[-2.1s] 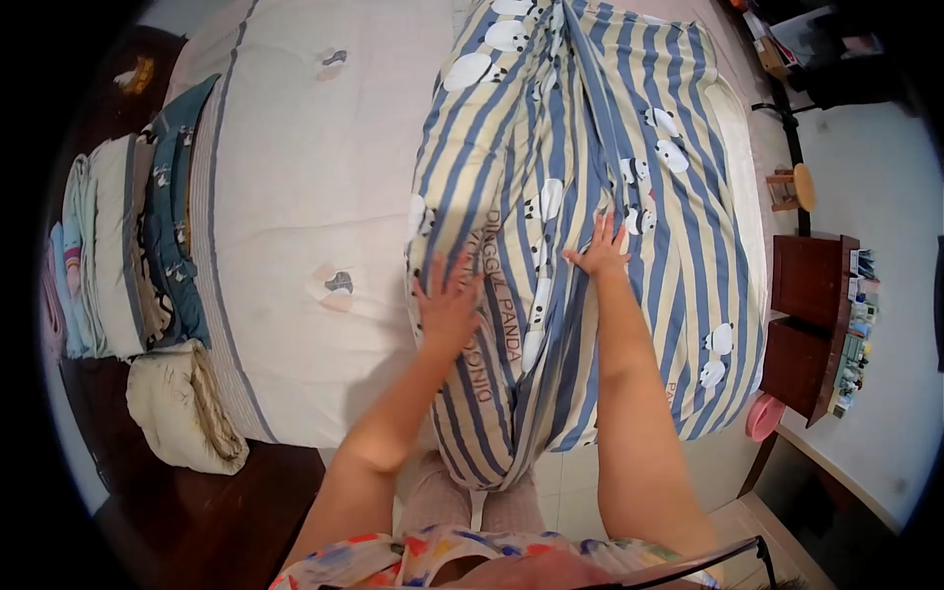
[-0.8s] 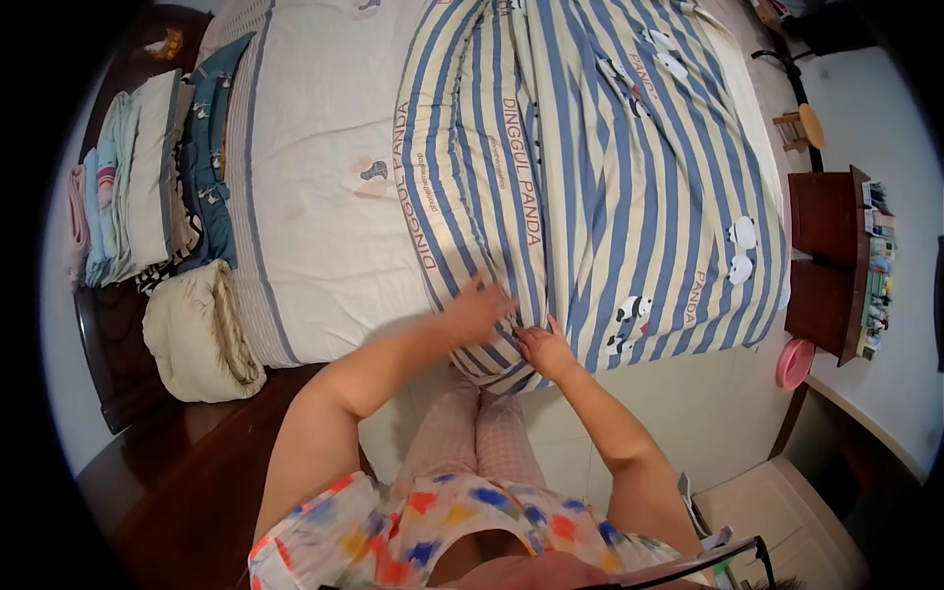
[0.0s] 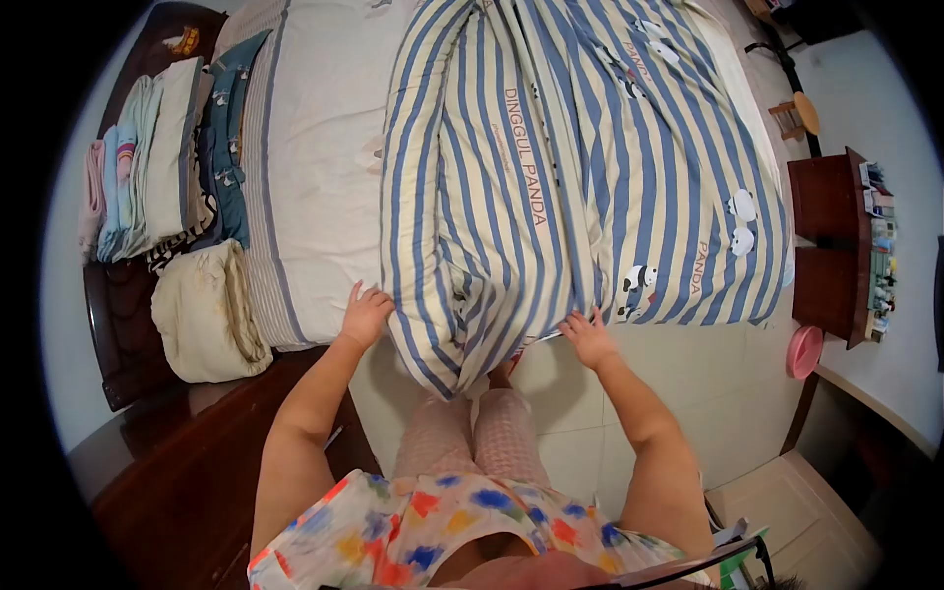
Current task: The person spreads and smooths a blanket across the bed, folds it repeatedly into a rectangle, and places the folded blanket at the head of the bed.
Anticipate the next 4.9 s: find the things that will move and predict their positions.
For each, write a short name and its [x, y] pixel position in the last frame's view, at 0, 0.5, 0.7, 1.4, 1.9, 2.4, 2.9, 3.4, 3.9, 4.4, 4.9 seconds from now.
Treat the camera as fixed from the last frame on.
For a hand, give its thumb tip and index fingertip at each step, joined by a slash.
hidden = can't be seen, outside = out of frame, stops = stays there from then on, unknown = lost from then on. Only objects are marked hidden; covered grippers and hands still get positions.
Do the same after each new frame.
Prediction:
blue and cream striped panda blanket: [575, 162] [520, 149] [495, 152] [465, 152] [441, 132] [447, 112] [416, 79] [445, 62] [432, 32] [441, 38] [451, 27]
left hand: [384, 314]/[393, 304] [439, 272]/[438, 240] [385, 267]/[377, 237] [332, 253]/[339, 250] [332, 242]/[338, 231] [310, 232]/[309, 216] [307, 165]/[298, 152] [341, 121]/[342, 91] [346, 124]/[342, 95] [347, 124]/[343, 98] [351, 44]/[330, 34]
right hand: [576, 339]/[563, 324] [495, 303]/[484, 283] [441, 295]/[434, 271] [430, 317]/[440, 303] [408, 277]/[413, 261] [425, 187]/[428, 170] [386, 89]/[383, 83] [480, 27]/[489, 27] outside [451, 15]/outside [418, 79]/[428, 48]

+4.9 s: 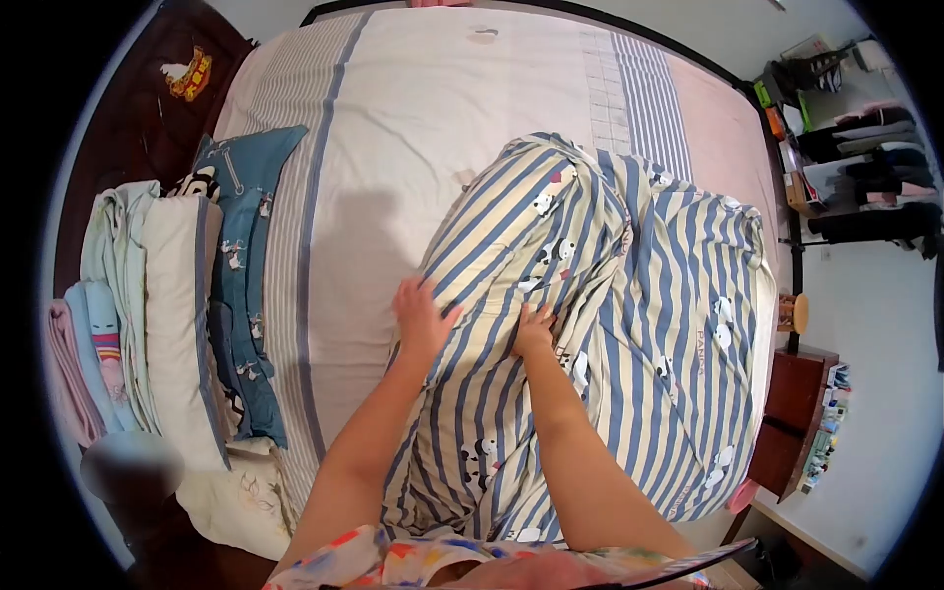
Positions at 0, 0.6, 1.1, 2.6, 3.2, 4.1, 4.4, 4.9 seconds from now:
blue and cream striped panda blanket: [580, 332] [559, 309] [538, 298] [474, 318] [473, 381] [439, 469] [443, 471] [442, 488]
left hand: [458, 313]/[429, 279] [383, 218]/[367, 213] [344, 279]/[345, 252] [317, 395]/[302, 365] [384, 471]/[384, 455] [344, 530]/[318, 513] [326, 526]/[319, 510] [366, 553]/[347, 546]
right hand: [514, 353]/[528, 303] [516, 351]/[529, 303] [518, 348]/[530, 302] [522, 352]/[533, 299] [456, 413]/[449, 391] [377, 562]/[369, 552] [424, 563]/[416, 557] [376, 564]/[375, 550]

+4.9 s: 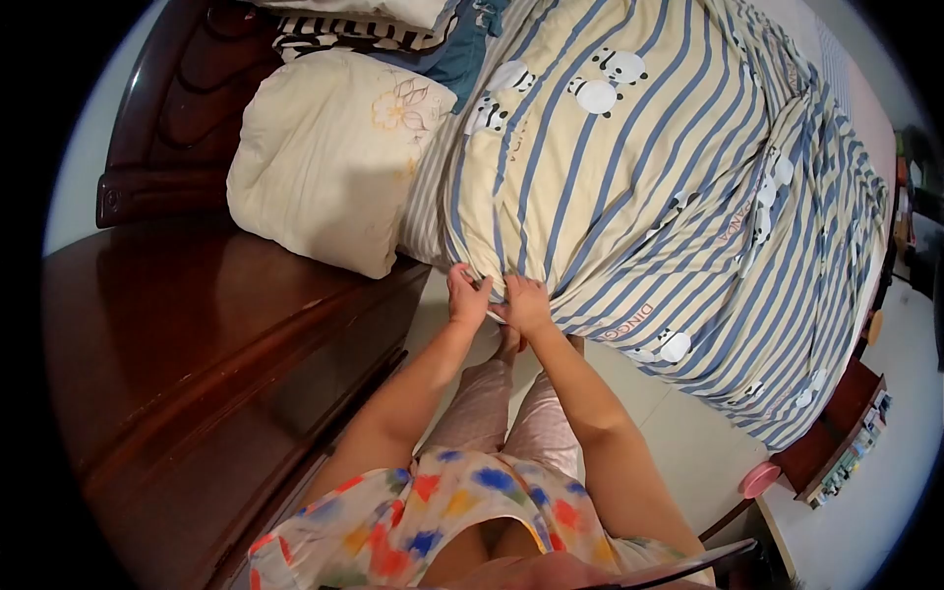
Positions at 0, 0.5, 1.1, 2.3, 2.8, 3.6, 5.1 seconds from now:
blue and cream striped panda blanket: [686, 184] [688, 187] [758, 232] [820, 215] [857, 226] [866, 188] [833, 278]
left hand: [492, 280]/[463, 267] [456, 259]/[465, 255] [468, 268]/[478, 260] [449, 240]/[447, 227] [430, 192]/[472, 195] [336, 241]/[344, 205] [199, 164]/[267, 116]
right hand: [495, 306]/[509, 280] [515, 324]/[505, 307] [503, 326]/[528, 287] [604, 331]/[573, 304] [508, 307]/[523, 260] [398, 165]/[408, 120] [565, 360]/[586, 296]

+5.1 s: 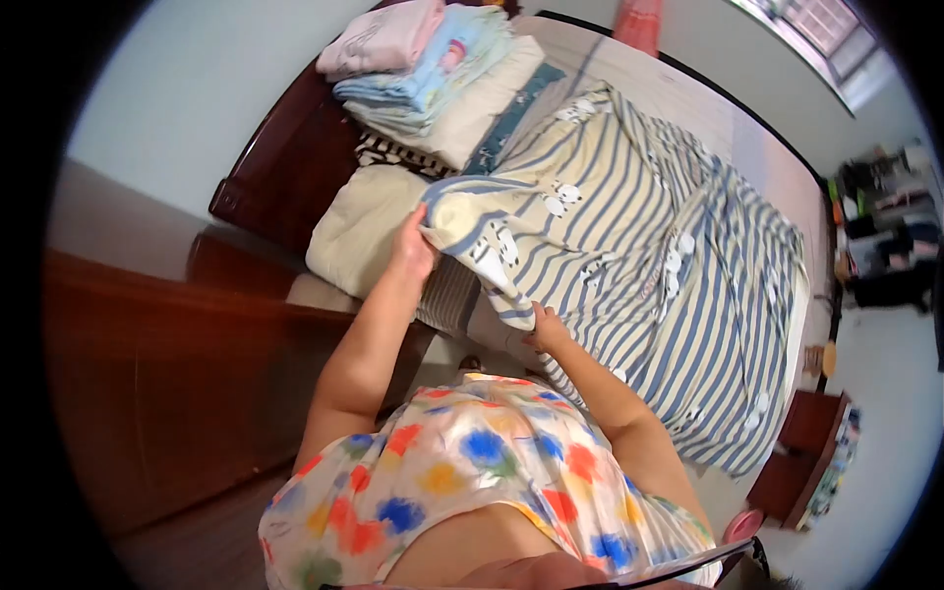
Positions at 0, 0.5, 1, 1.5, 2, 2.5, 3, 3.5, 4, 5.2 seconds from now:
blue and cream striped panda blanket: [642, 258] [644, 300] [625, 304] [617, 289] [616, 282] [605, 279] [596, 273] [593, 278] [608, 274] [603, 215]
left hand: [420, 202]/[437, 198] [374, 203]/[391, 194] [455, 299]/[463, 291] [418, 272]/[433, 267] [437, 291]/[450, 289] [432, 298]/[443, 296] [447, 311]/[455, 306] [470, 298]/[465, 304] [467, 299]/[464, 304] [437, 285]/[438, 281]
right hand: [525, 341]/[535, 306] [592, 400]/[593, 398] [538, 334]/[544, 317] [464, 316]/[472, 313] [454, 277]/[467, 301] [461, 264]/[466, 276] [447, 282]/[464, 300] [474, 289]/[472, 291] [472, 291]/[473, 295] [491, 212]/[491, 222]

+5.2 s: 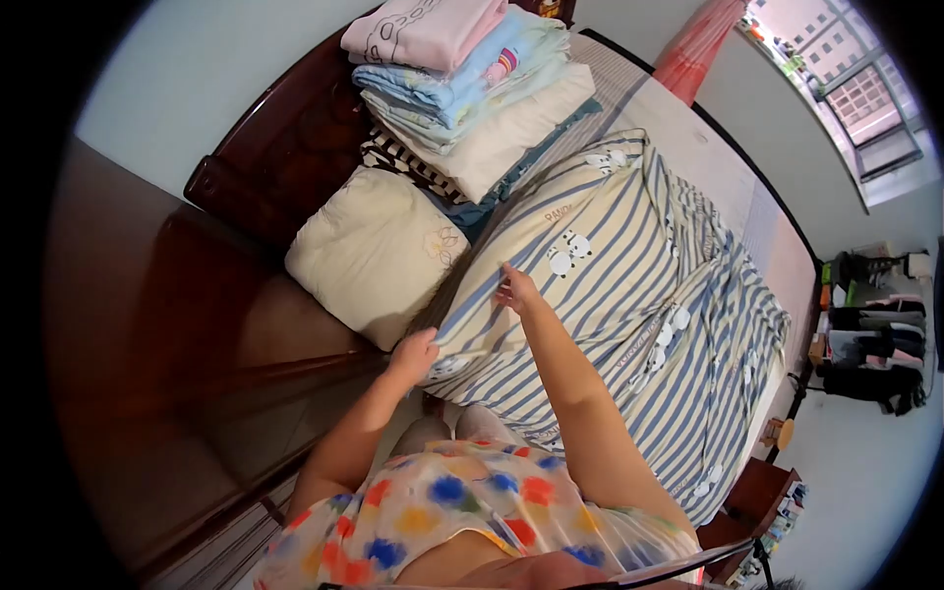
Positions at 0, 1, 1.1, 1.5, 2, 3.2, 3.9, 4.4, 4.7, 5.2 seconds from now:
blue and cream striped panda blanket: [627, 310] [592, 250] [587, 241] [582, 245] [616, 226] [621, 206] [671, 277] [687, 360] [692, 386] [704, 398]
left hand: [433, 347]/[433, 339] [351, 302]/[347, 295] [350, 293]/[345, 288] [419, 210]/[418, 183] [477, 155]/[481, 145] [492, 153]/[496, 148] [580, 247]/[579, 229] [580, 312]/[589, 286] [583, 349]/[602, 319] [631, 364]/[654, 313]
right hand: [502, 264]/[499, 273] [456, 147]/[465, 151] [450, 151]/[459, 154] [445, 167]/[444, 166] [540, 162]/[537, 157] [550, 117]/[544, 110] [577, 265]/[580, 254] [616, 325]/[615, 321] [659, 324]/[645, 315] [650, 323]/[649, 323]

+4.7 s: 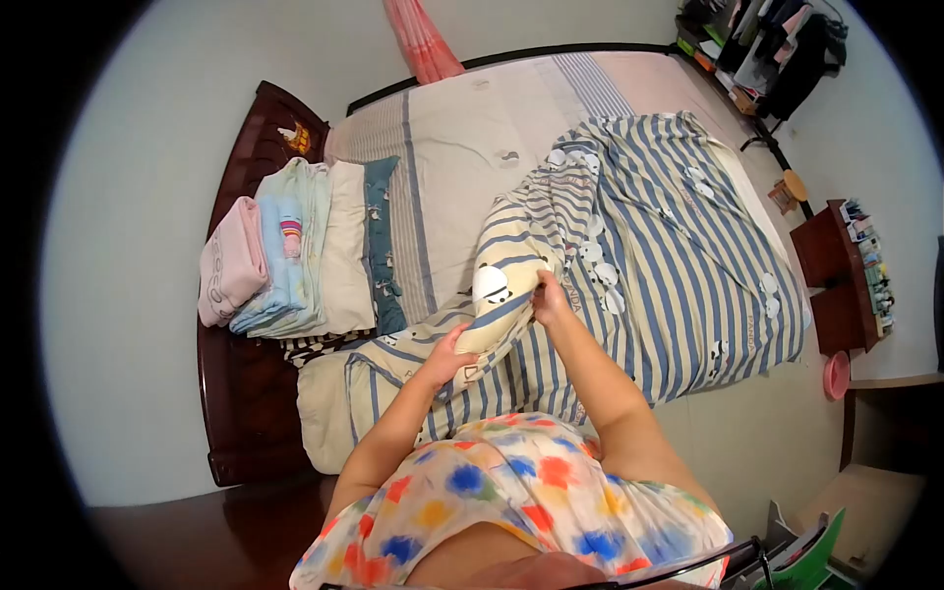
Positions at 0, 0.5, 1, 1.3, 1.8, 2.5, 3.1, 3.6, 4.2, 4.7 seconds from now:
blue and cream striped panda blanket: [612, 280] [622, 283] [628, 295] [615, 292] [604, 287] [573, 290] [499, 292] [465, 272] [447, 212] [487, 226]
left hand: [478, 359]/[476, 324] [519, 333]/[494, 283] [481, 290]/[480, 278] [465, 283]/[475, 282] [471, 298]/[483, 302] [450, 284]/[451, 268] [436, 358]/[415, 327] [373, 315]/[367, 310] [350, 323]/[350, 326] [359, 327]/[354, 325]
right hand: [538, 270]/[526, 274] [507, 288]/[515, 286] [550, 302]/[548, 295] [529, 285]/[528, 279] [482, 286]/[487, 275] [464, 273]/[449, 241] [467, 145]/[459, 130] [473, 104]/[478, 103] [340, 137]/[345, 132] [371, 173]/[378, 160]

